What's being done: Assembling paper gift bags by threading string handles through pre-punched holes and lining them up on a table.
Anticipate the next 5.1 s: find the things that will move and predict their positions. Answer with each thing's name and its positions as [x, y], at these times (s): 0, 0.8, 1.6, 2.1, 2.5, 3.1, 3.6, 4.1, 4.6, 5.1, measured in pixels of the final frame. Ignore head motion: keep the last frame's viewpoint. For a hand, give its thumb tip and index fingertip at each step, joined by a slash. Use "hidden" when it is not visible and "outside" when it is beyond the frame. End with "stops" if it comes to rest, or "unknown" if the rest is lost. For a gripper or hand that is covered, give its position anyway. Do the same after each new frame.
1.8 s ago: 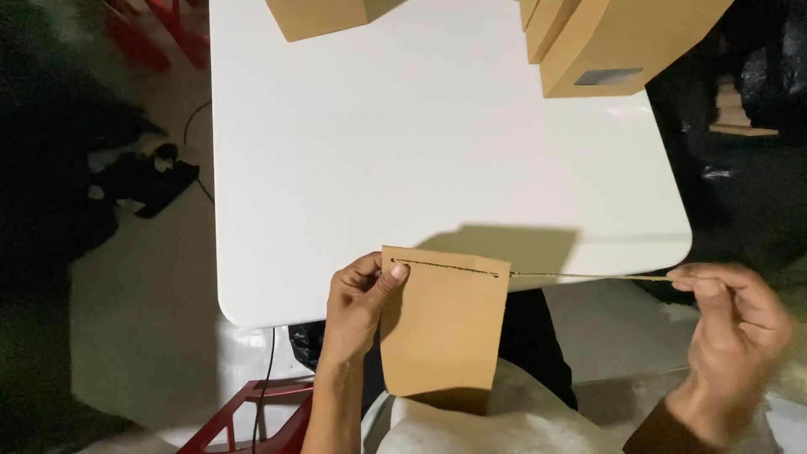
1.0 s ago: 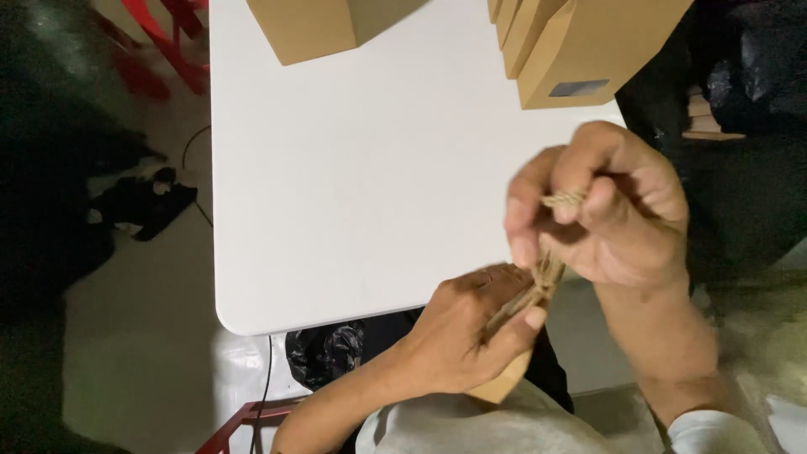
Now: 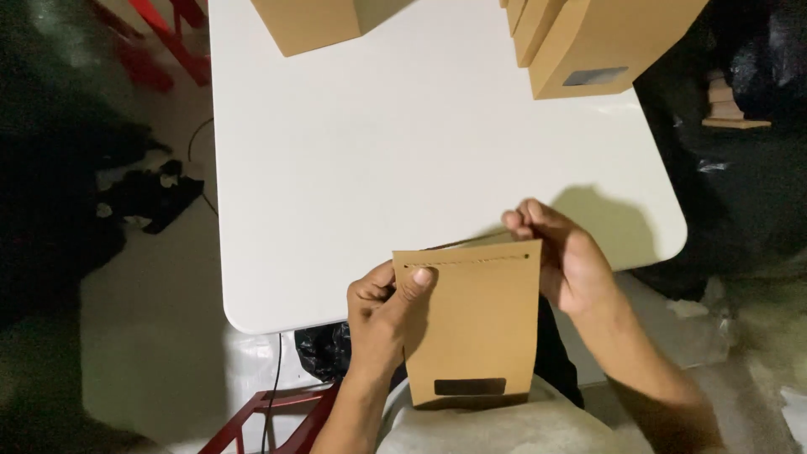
brown paper gift bag: [469, 325] [470, 310] [461, 301] [460, 307] [457, 305] [446, 287] [647, 103] [643, 58] [640, 55] [636, 62]
brown paper gift bag: [309, 24] [309, 24] [309, 24] [309, 24] [309, 24] [309, 24] [309, 24] outside [325, 77] [416, 308]
left hand: [430, 270]/[434, 285] [434, 239]/[436, 238] [430, 243]/[433, 247] [431, 241]/[434, 244] [425, 231]/[430, 233] [390, 237]/[394, 235] [312, 93]/[296, 69] outside [241, 34]/[249, 48] [346, 232]/[356, 233]
right hand: [528, 204]/[528, 221] [505, 235]/[515, 244] [493, 238]/[493, 243] [488, 239]/[496, 238] [488, 236]/[480, 238] [505, 316]/[504, 245] [652, 160]/[694, 98] [635, 111]/[654, 83] [641, 120]/[688, 67] [536, 249]/[548, 217]

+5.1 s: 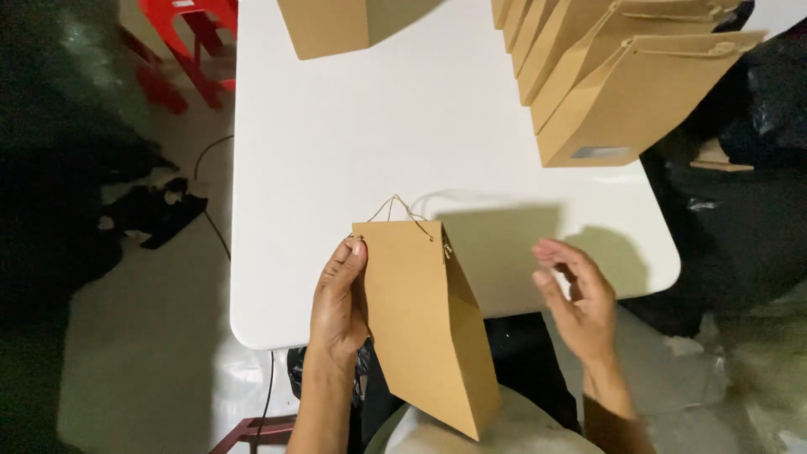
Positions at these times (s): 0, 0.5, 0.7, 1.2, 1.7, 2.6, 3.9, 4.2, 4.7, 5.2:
brown paper gift bag: [422, 322] [446, 340] [448, 336] [431, 327] [503, 383] [486, 427] [472, 336] [474, 338] stops
left hand: [359, 247]/[368, 248] [398, 262]/[406, 267] [397, 265]/[404, 271] [385, 260]/[388, 264] [545, 326]/[556, 314] [536, 446]/[541, 410] [437, 269]/[443, 267] stops
right hand: [537, 272]/[549, 242] [491, 275]/[489, 259] [495, 266]/[491, 260] [689, 276]/[686, 272] [733, 351]/[726, 352] [679, 198]/[673, 205] [510, 279]/[507, 284] [504, 280]/[514, 285] [507, 271]/[510, 280] [521, 263]/[516, 277]

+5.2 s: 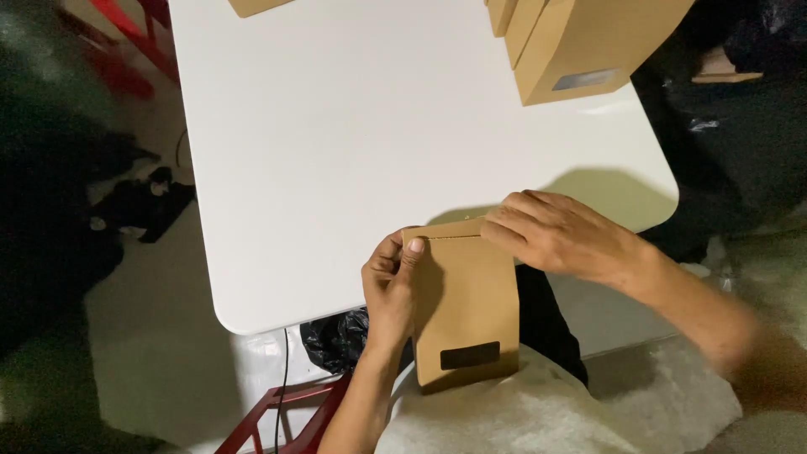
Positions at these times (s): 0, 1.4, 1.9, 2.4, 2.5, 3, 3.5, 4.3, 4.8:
brown paper gift bag: [600, 42] [600, 42] [600, 42] [600, 42] [600, 42] [600, 42] outside outside hidden
brown paper gift bag: [464, 305] [464, 302] [455, 306] [633, 128] [618, 108] [616, 26] outside outside outside
brown paper gift bag: [525, 28] [525, 28] [525, 28] [525, 28] [525, 28] [525, 28] outside outside hidden
brown paper gift bag: [501, 15] [501, 15] [501, 15] [501, 15] [501, 15] [501, 15] outside hidden hidden
left hand: [418, 236]/[427, 232] [416, 243]/[423, 238] [390, 262]/[398, 251] [375, 277]/[370, 255] [372, 277]/[369, 257] [372, 258]/[372, 246] [383, 247]/[378, 238] [385, 245]/[367, 225] [256, 78]/[192, 59]
right hand: [507, 215]/[502, 231] [504, 222]/[509, 225] [493, 349]/[482, 266] [635, 173]/[682, 97] [618, 169]/[672, 88] [626, 69]/outside outside outside [530, 54]/[532, 36]

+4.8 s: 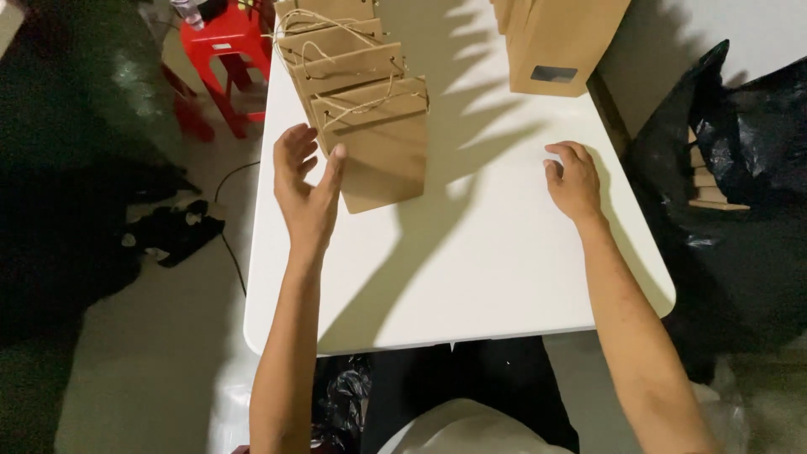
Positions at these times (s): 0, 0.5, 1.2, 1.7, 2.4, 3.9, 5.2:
brown paper gift bag: [378, 149] [410, 250] [458, 350] [458, 356] [454, 356] [397, 340] [471, 365]
left hand: [344, 146]/[301, 126] [356, 197]/[363, 211] [430, 277]/[434, 292] [434, 276]/[434, 297] [428, 277]/[418, 299] [491, 367]/[490, 334] [444, 289]/[445, 289]
right hand: [546, 162]/[548, 149] [543, 189]/[541, 171] [522, 311]/[512, 281] [513, 301]/[516, 282] [630, 287]/[632, 280] [707, 428]/[661, 372] [556, 296]/[555, 292]

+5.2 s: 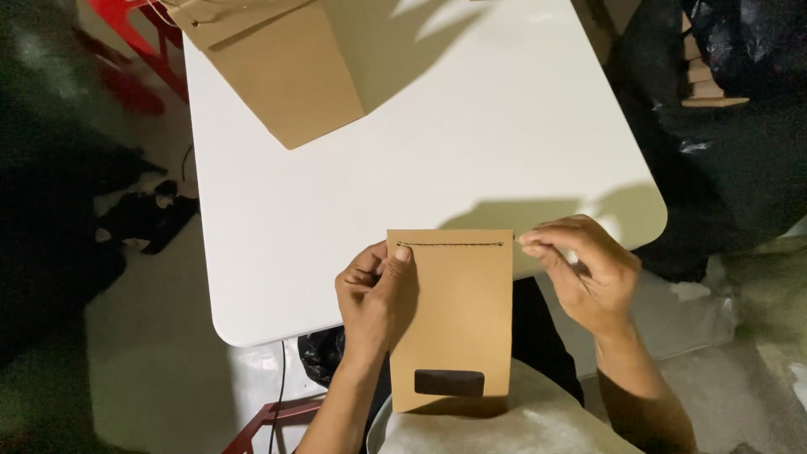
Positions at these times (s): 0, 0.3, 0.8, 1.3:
right hand: [530, 242]/[528, 238] [496, 237]/[485, 246] [500, 235]/[489, 243] [491, 243]/[481, 236]

